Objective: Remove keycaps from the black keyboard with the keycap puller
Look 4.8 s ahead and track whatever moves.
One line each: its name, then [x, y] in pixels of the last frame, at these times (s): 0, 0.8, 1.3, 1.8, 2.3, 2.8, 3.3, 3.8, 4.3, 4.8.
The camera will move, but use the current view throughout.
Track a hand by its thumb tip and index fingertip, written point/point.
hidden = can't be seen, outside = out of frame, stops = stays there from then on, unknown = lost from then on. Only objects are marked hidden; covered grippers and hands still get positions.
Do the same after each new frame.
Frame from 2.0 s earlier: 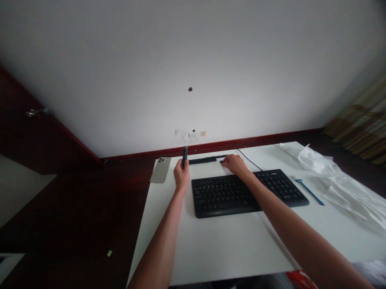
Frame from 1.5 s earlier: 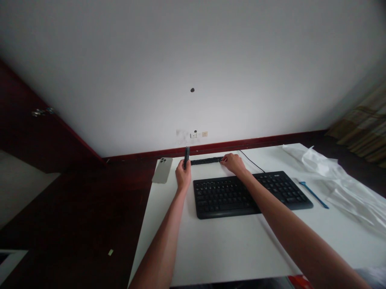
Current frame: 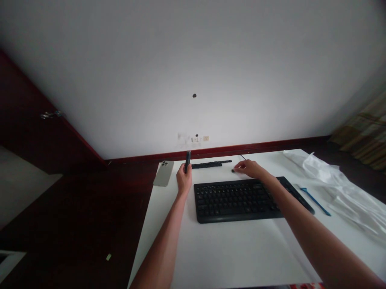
long black keycap: [234, 170] [226, 165] [244, 171] [248, 174] [236, 170] [234, 166] [234, 169] [229, 165] stops
right hand: [235, 170]/[235, 171] [225, 167]/[227, 166] [243, 171]/[242, 172] [249, 174]/[246, 175] [240, 171]/[240, 170] [232, 169]/[236, 168] [237, 171]/[239, 170] [231, 166]/[233, 166] [230, 165]/[232, 165] [210, 181]/[208, 178]

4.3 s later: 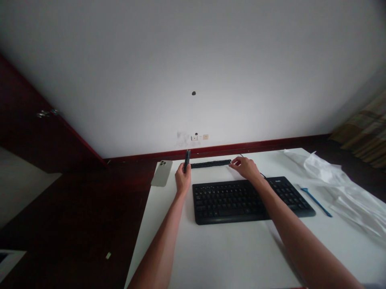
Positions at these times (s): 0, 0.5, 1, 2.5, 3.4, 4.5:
black keycap puller: [187, 161] [188, 163] [204, 181] [212, 179] [210, 180] [209, 184]
left hand: [189, 164]/[190, 168] [190, 166]/[188, 163] [205, 185]/[200, 183] [200, 206]/[200, 196] [204, 210]/[200, 198] [213, 231]/[201, 197]
right hand: [229, 165]/[231, 165] [209, 182]/[206, 179] [207, 186]/[204, 180] [208, 183]/[207, 181] [207, 185]/[205, 183] [205, 189]/[203, 191]

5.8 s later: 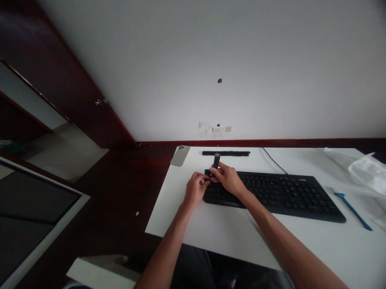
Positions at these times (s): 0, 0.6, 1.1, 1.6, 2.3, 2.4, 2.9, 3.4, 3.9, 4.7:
black keycap puller: [216, 163] [222, 165] [247, 156] [246, 158] [247, 157] [247, 157] [247, 158] [246, 158] [245, 157] [237, 158]
wide black keycap: hidden hidden [210, 180] [209, 182] [208, 179] [208, 179] [208, 177] [204, 161] stops
left hand: [208, 182]/[209, 179] [211, 184]/[212, 180] [213, 182]/[214, 181] [213, 182]/[214, 182] [213, 182]/[214, 184] [213, 182]/[214, 184] [210, 179]/[209, 176] [207, 163]/[207, 162] [207, 161]/[208, 157] [208, 166]/[209, 165]
right hand: [211, 169]/[212, 170] [217, 168]/[217, 171] [242, 153]/[238, 158] [242, 153]/[238, 159] [243, 152]/[238, 159] [242, 153]/[238, 159] [244, 153]/[239, 159] [242, 152]/[238, 159] [240, 153]/[237, 159] [226, 161]/[228, 158]

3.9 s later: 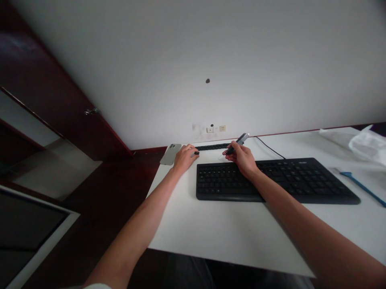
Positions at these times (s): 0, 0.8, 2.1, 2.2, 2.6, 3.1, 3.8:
black keycap puller: [237, 144] [229, 146] [219, 153] [218, 153] [217, 153] [213, 155] [207, 162]
left hand: [199, 156]/[199, 152] [199, 159]/[200, 158] [215, 200]/[210, 175] [215, 199]/[209, 175] [215, 198]/[209, 175] [214, 198]/[209, 176] [208, 181]/[208, 172]
right hand: [231, 140]/[229, 148] [217, 151]/[220, 148] [209, 162]/[210, 159] [210, 163]/[211, 161] [210, 165]/[210, 162] [207, 164]/[206, 165] [204, 172]/[203, 172]

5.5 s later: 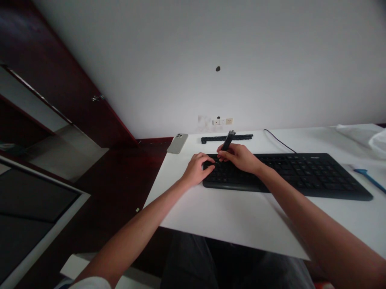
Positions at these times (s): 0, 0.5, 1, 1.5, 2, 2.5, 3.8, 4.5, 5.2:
black keycap puller: [227, 144] [226, 143] [225, 144] [216, 150] [226, 147] [231, 140] [243, 137] stops
small black keycap: hidden hidden hidden hidden hidden [217, 157] [196, 173] [198, 172] [196, 161]
left hand: [214, 166]/[215, 163] [221, 191]/[217, 164] [220, 182]/[215, 164] [214, 168]/[216, 162] [214, 166]/[216, 163] [216, 168]/[217, 159] [196, 169]/[200, 171] [197, 173]/[198, 173] [192, 163]/[197, 163]
right hand: [219, 153]/[218, 154] [217, 152]/[218, 156] [216, 154]/[216, 157] [212, 160]/[211, 160] [217, 158]/[216, 160] [221, 149]/[221, 150] [230, 139]/[230, 143] stops

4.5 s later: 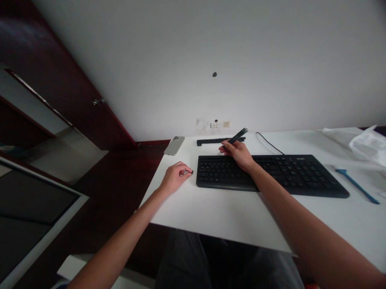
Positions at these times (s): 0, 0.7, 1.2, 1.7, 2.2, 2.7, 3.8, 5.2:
black keycap puller: [235, 139] [235, 139] [235, 139] [235, 138] [234, 138] [234, 138] [227, 144] [218, 150]
small black keycap: [191, 172] [190, 162] [193, 156] [194, 152] [202, 144] stops
left hand: [191, 174]/[192, 173] [187, 164]/[191, 164] [191, 157]/[194, 158] [195, 155]/[196, 155] [204, 146]/[205, 147] [205, 145]/[206, 144] [209, 164]/[212, 165] [212, 166]/[213, 163]
right hand: [222, 141]/[222, 145] [222, 141]/[222, 144] [222, 141]/[222, 144] [222, 141]/[222, 144] [222, 141]/[222, 144] [222, 141]/[222, 144] [215, 150]/[216, 152] [211, 160]/[210, 161]

